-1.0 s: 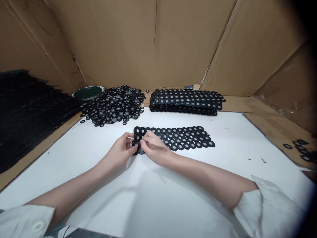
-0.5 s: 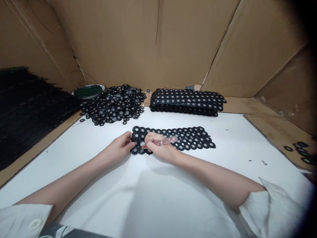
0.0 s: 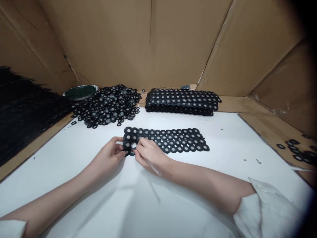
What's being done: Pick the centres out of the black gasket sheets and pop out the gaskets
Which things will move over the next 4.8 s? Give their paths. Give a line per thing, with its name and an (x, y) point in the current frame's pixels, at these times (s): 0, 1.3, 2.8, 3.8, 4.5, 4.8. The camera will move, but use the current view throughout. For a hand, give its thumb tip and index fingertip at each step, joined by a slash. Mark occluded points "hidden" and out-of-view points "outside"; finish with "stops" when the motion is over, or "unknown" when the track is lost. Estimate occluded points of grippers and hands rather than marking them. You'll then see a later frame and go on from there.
black perforated gasket sheet: (165, 141) (165, 140) (162, 140) (160, 144) (161, 144) (160, 147)
pink patterned pick tool: (153, 167) (148, 158) (156, 152) (158, 137) (151, 148) (160, 135)
left hand: (129, 150)/(128, 142) (131, 151)/(129, 144) (133, 151)/(131, 144) (132, 145)/(133, 142) (132, 147)/(130, 152) (131, 138)/(127, 144)
right hand: (136, 152)/(139, 157) (133, 152)/(139, 160) (140, 149)/(144, 156) (143, 137)/(146, 145) (138, 144)/(142, 150) (143, 134)/(146, 143)

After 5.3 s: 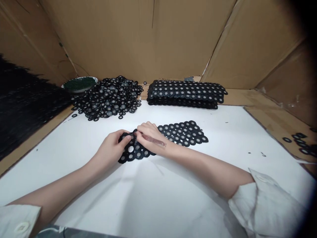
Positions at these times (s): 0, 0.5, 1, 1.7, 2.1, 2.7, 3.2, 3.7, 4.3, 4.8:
pink patterned pick tool: (152, 139) (162, 130) (159, 133) (161, 134) (157, 144) (166, 124) (163, 130) (157, 138) (160, 139) (159, 141)
left hand: (134, 136)/(133, 139) (132, 133)/(135, 134) (137, 137)/(136, 139) (138, 144)/(137, 133) (137, 144)/(135, 130) (134, 139)/(136, 133) (138, 142)/(137, 132) (138, 143)/(137, 135) (133, 135)/(132, 132) (137, 147)/(134, 134)
right hand: (137, 134)/(141, 140) (147, 129)/(141, 135) (144, 132)/(148, 140) (145, 138)/(150, 144) (143, 138)/(147, 144) (150, 129)/(153, 138) (148, 133)/(151, 143) (143, 135)/(149, 143) (143, 139)/(145, 147) (142, 141)/(145, 147)

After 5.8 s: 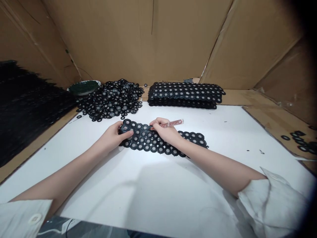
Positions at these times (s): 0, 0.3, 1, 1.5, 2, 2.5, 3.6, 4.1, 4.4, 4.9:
pink patterned pick tool: (168, 124) (166, 129) (152, 143) (165, 126) (154, 139) (158, 136) (164, 131) (166, 130) (156, 137) (168, 125)
left hand: (135, 132)/(132, 129) (136, 132)/(127, 142) (139, 138)/(142, 138) (134, 134)/(137, 132) (140, 138)/(139, 143) (140, 134)/(140, 138) (138, 132)/(140, 132) (141, 140)/(136, 132) (138, 144)/(136, 136) (136, 139)/(137, 135)
right hand: (154, 123)/(150, 127) (150, 127)/(148, 131) (144, 134)/(145, 140) (149, 126)/(148, 135) (142, 134)/(144, 139) (144, 130)/(147, 136) (147, 127)/(151, 136) (147, 131)/(152, 139) (142, 135)/(148, 140) (152, 124)/(156, 133)

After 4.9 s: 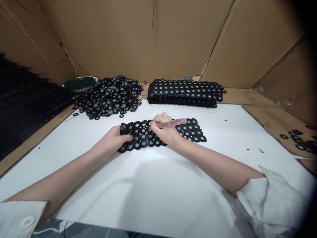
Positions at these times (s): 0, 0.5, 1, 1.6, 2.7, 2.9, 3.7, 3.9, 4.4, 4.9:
black perforated gasket sheet: (161, 134) (160, 132) (160, 134) (161, 133) (160, 135) (160, 134) (158, 136) (158, 136) (155, 137) (155, 140)
pink patterned pick tool: (169, 124) (166, 127) (164, 129) (161, 129) (163, 131) (160, 137) (172, 120) (169, 122) (168, 124) (161, 129)
left hand: (136, 138)/(137, 134) (133, 128)/(133, 130) (141, 139)/(139, 133) (137, 141)/(134, 130) (137, 144)/(138, 139) (137, 143)/(137, 139) (135, 135)/(128, 123) (131, 129)/(127, 108) (144, 126)/(143, 128) (144, 128)/(143, 132)
right hand: (152, 123)/(156, 132) (150, 128)/(151, 137) (146, 129)/(148, 139) (147, 128)/(150, 136) (145, 133)/(148, 141) (143, 135)/(146, 141) (154, 120)/(148, 125) (154, 119)/(149, 125) (153, 120)/(149, 126) (148, 124)/(150, 129)

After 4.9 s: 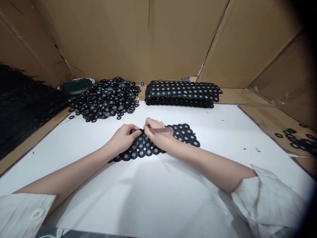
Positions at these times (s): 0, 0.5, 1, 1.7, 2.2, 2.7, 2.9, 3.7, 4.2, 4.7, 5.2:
black perforated gasket sheet: (153, 142) (151, 143) (153, 141) (151, 136) (151, 136) (151, 134) (149, 131) (138, 120) (138, 120) stops
pink patterned pick tool: (159, 130) (165, 125) (156, 138) (161, 132) (160, 137) (159, 135) (164, 134) (168, 130) (168, 133) (167, 132) (163, 138)
left hand: (142, 130)/(141, 134) (139, 129)/(138, 133) (141, 141)/(139, 131) (137, 133)/(136, 132) (141, 140)/(137, 129) (140, 143)/(136, 140) (140, 141)/(136, 142) (138, 132)/(138, 128) (140, 133)/(142, 129) (138, 132)/(139, 127) (140, 137)/(139, 126)
right hand: (146, 126)/(148, 131) (147, 127)/(149, 134) (144, 134)/(147, 139) (144, 134)/(152, 139) (143, 135)/(149, 140) (144, 133)/(151, 138) (146, 129)/(152, 135) (149, 120)/(149, 127) (150, 123)/(151, 131) (149, 126)/(155, 133) (148, 128)/(151, 134)

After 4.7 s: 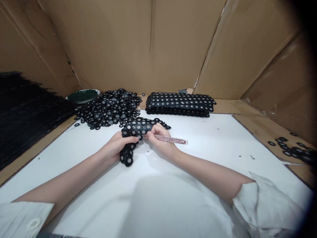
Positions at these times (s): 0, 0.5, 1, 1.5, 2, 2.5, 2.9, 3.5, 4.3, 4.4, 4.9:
black perforated gasket sheet: (139, 129) (138, 129) (138, 130) (138, 129) (137, 133) (138, 134) (142, 140) (141, 140) (146, 143) (146, 144) (146, 146)
pink patterned pick tool: (166, 139) (162, 145) (169, 137) (165, 140) (165, 135) (162, 143) (168, 131) (168, 136) (169, 131) (168, 132) (166, 136)
left hand: (140, 139)/(141, 134) (141, 143)/(140, 133) (141, 137)/(141, 134) (144, 139)/(145, 138) (140, 136)/(139, 138) (142, 139)/(140, 145) (140, 134)/(145, 137) (141, 135)/(141, 133) (142, 136)/(145, 137) (143, 138)/(144, 139) (142, 138)/(141, 141)
right hand: (149, 133)/(156, 140) (148, 135)/(152, 141) (150, 130)/(155, 136) (150, 131)/(156, 137) (149, 128)/(152, 136) (148, 134)/(152, 140) (153, 124)/(155, 132) (150, 130)/(154, 138) (151, 125)/(155, 134) (150, 127)/(153, 135) (147, 132)/(152, 138)

